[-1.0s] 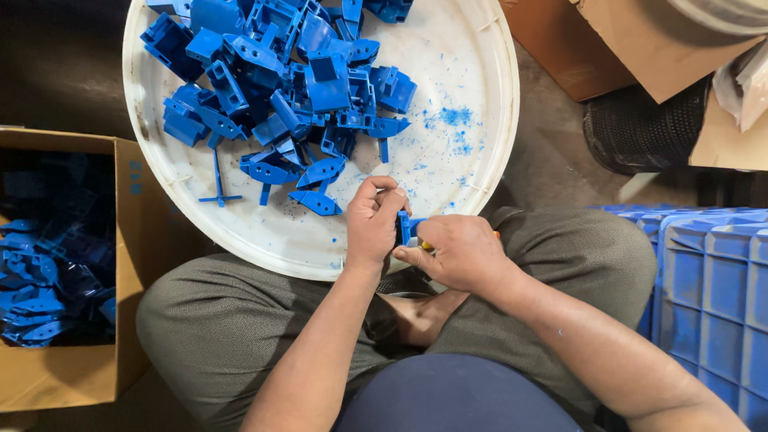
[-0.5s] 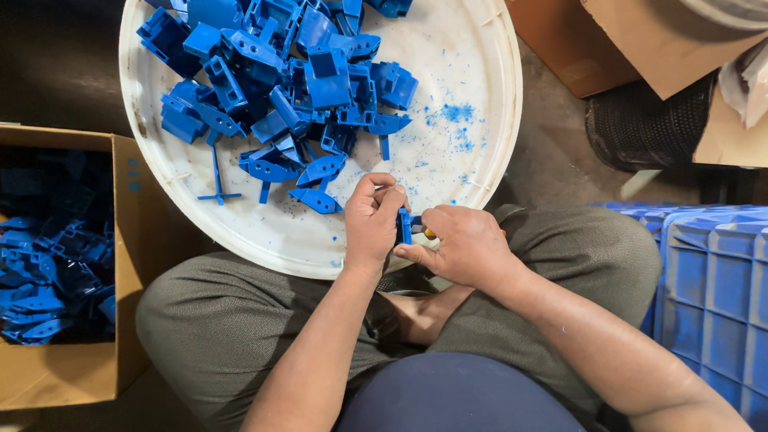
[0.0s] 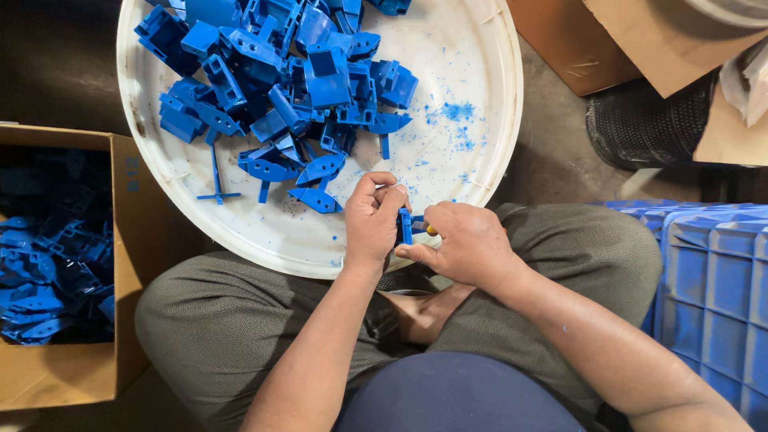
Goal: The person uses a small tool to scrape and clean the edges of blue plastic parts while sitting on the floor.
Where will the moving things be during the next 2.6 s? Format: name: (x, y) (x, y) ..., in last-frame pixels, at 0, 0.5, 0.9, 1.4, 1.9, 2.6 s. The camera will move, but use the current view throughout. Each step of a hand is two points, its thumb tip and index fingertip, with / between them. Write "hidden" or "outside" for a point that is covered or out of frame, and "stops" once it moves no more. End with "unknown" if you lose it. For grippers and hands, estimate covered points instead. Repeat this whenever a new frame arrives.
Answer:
small yellow-handled scraping tool: (432, 229) (431, 234) (429, 240) (430, 236) (437, 246) (440, 211)
left hand: (401, 189)/(398, 185) (402, 190)/(397, 185) (401, 190)/(397, 185) (401, 195)/(397, 190) (402, 189)/(399, 182) (377, 188)/(395, 198)
right hand: (400, 254)/(437, 233) (398, 252)/(435, 236) (398, 253)/(435, 242) (399, 258)/(436, 239) (410, 254)/(444, 244) (408, 245)/(432, 210)

